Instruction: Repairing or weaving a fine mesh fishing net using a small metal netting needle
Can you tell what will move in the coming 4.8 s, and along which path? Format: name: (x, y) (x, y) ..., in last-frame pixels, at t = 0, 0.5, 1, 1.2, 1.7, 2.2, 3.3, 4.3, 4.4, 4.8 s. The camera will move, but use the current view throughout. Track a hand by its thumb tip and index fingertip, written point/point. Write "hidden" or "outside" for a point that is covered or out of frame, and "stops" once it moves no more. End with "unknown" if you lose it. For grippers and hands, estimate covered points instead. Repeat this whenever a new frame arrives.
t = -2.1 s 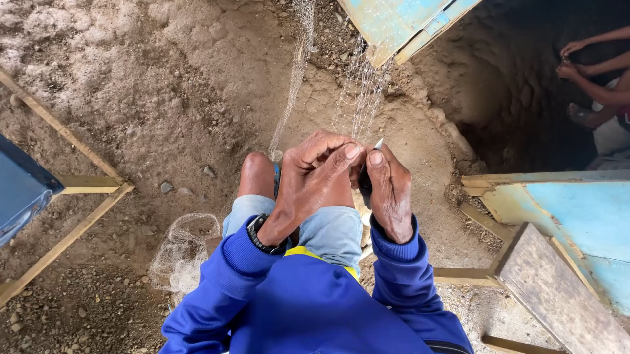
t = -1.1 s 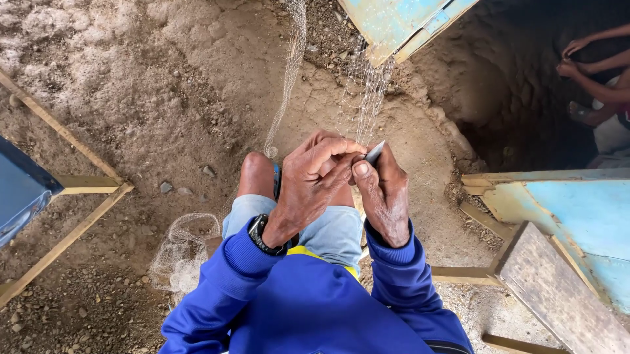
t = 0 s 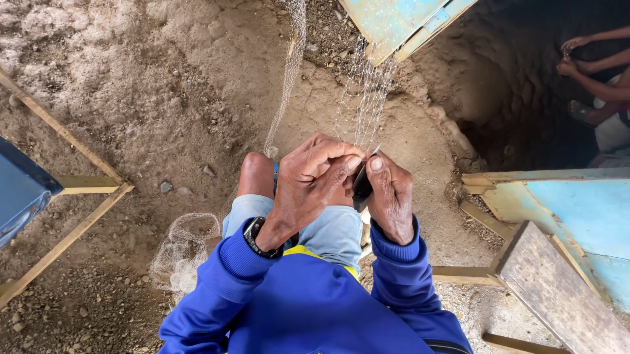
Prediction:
left hand: (352, 159)/(358, 154) (350, 162)/(356, 157) (348, 163)/(356, 158) (349, 161)/(356, 158) (351, 164)/(358, 159) (358, 167)/(363, 164) (345, 166)/(350, 168) stops
right hand: (371, 155)/(349, 175) (373, 162)/(348, 165) (372, 163)/(348, 165) (371, 161)/(348, 170) (374, 161)/(351, 176) (371, 162)/(348, 181) (375, 138)/(352, 152) (371, 148)/(344, 172) stops

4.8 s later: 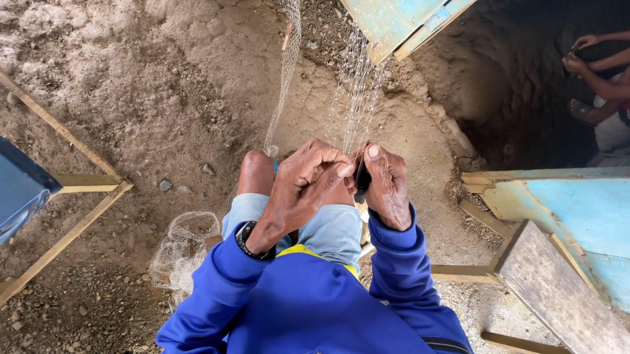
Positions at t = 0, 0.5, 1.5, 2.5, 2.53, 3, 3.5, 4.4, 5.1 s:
small black-handled knife: (362, 175) (364, 177) (362, 180) (357, 170) (356, 170) (374, 166) (382, 174) (330, 182) (365, 152)
fine mesh fishing net: (357, 100) (354, 101) (355, 102) (347, 98) (346, 98) (346, 101) (371, 102) (349, 92) (349, 94)
left hand: (348, 167)/(352, 169) (345, 165)/(350, 167) (341, 162)/(343, 164) (337, 167)/(338, 169) (337, 168)/(338, 170) (332, 161)/(333, 163) (341, 133)/(344, 131) (341, 141)/(344, 140) (339, 147)/(343, 147)
right hand: (371, 145)/(345, 171) (375, 149)/(349, 176) (374, 154)/(347, 181) (369, 136)/(353, 123) (367, 136)/(353, 124) (364, 144)/(363, 143) (358, 156)/(359, 160) (331, 158)/(326, 154) (355, 160)/(354, 153)

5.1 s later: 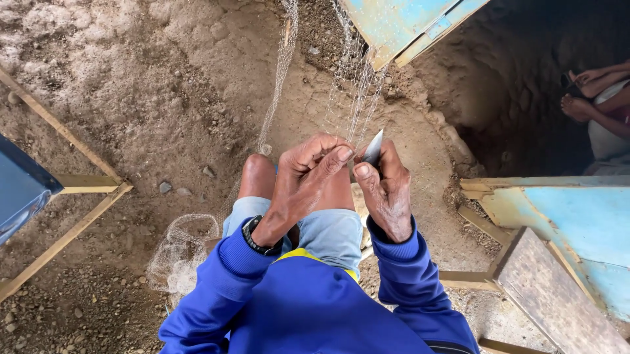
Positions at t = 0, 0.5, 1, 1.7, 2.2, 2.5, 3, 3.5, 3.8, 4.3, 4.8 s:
small black-handled knife: (370, 157) (366, 168) (365, 169) (363, 163) (362, 171) stops
right hand: (361, 166)/(360, 159) (370, 153)/(350, 168) (370, 154)/(349, 169) (350, 171)/(353, 163) (366, 155)/(349, 168) (366, 156)/(347, 171) (365, 153)/(347, 168) (367, 154)/(348, 172) stops

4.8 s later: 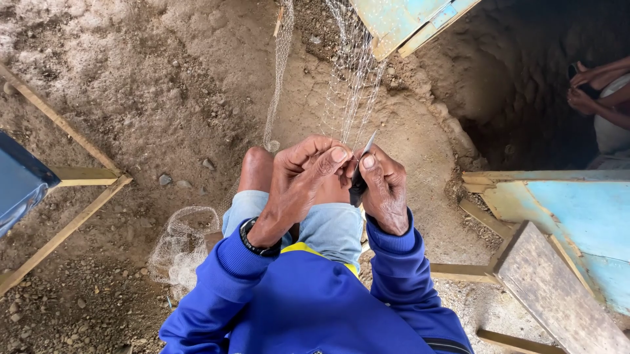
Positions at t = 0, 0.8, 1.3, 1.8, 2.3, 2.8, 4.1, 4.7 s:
small black-handled knife: (360, 169) (360, 169) (381, 161) (362, 155) (360, 166) (359, 170) (360, 193) (362, 153)
fine mesh fishing net: (353, 100) (355, 101) (350, 95) (354, 98) (352, 99) (351, 99) (345, 96) (340, 91)
left hand: (350, 153)/(354, 156) (352, 154)/(354, 158) (343, 153)/(341, 158) (347, 160)/(344, 164) (351, 163)/(349, 163) (352, 163)/(348, 165) (341, 157)/(337, 163) (341, 163)/(334, 167)
right hand: (364, 152)/(345, 169) (364, 155)/(345, 175) (377, 162)/(367, 179) (353, 157)/(342, 152) (366, 149)/(346, 166) (366, 154)/(348, 166) (364, 177)/(345, 188) (360, 134)/(352, 160)

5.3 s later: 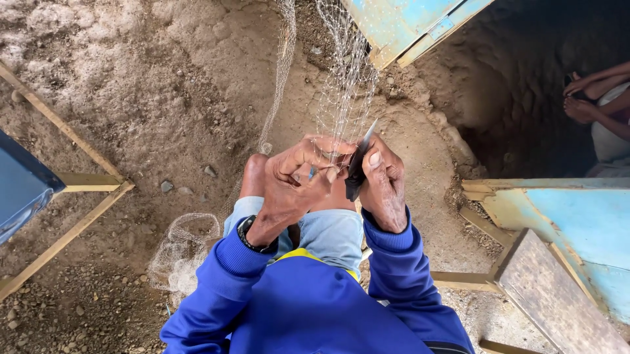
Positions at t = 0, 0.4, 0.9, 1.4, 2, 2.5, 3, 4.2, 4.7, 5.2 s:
small black-handled knife: (359, 160) (360, 162) (362, 169) (360, 177) (359, 188) (377, 177) (376, 275) hidden hidden hidden
fine mesh fishing net: (345, 96) (346, 97) (343, 97) (344, 97) (346, 99) (320, 83) (298, 59) (297, 56) (298, 58) (296, 62)
left hand: (338, 170)/(335, 175) (352, 170)/(346, 170) (344, 168)/(338, 171) (337, 168)/(332, 172) (334, 165)/(328, 170) (314, 148)/(312, 154) (290, 138)/(294, 136) (285, 148)/(281, 151) (279, 150)/(279, 155) (278, 153)/(278, 155)
right hand: (374, 153)/(342, 152) (369, 147)/(350, 151) (371, 150)/(349, 162) (371, 154)/(349, 174) (363, 171)/(343, 194) (380, 165)/(369, 175) (375, 261)/(373, 265) unknown

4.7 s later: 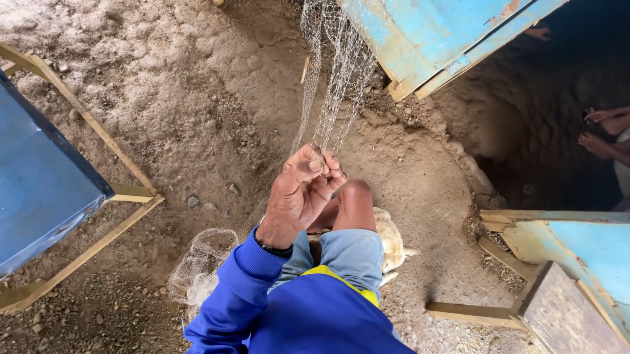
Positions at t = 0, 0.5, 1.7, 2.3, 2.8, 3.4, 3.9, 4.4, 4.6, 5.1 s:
fine mesh fishing net: (342, 88) (339, 91) (341, 93) (382, 112) (382, 113) (381, 113) (384, 116) (366, 112) (371, 114) (383, 118)
left hand: (320, 165)/(319, 169) (318, 168)/(318, 170) (328, 151)/(325, 155) (364, 145)/(365, 144) (362, 146)/(362, 151) (357, 147)/(357, 153) (352, 156)/(351, 158) (351, 165)/(346, 169) (355, 159)/(352, 167) (350, 151)/(362, 154)

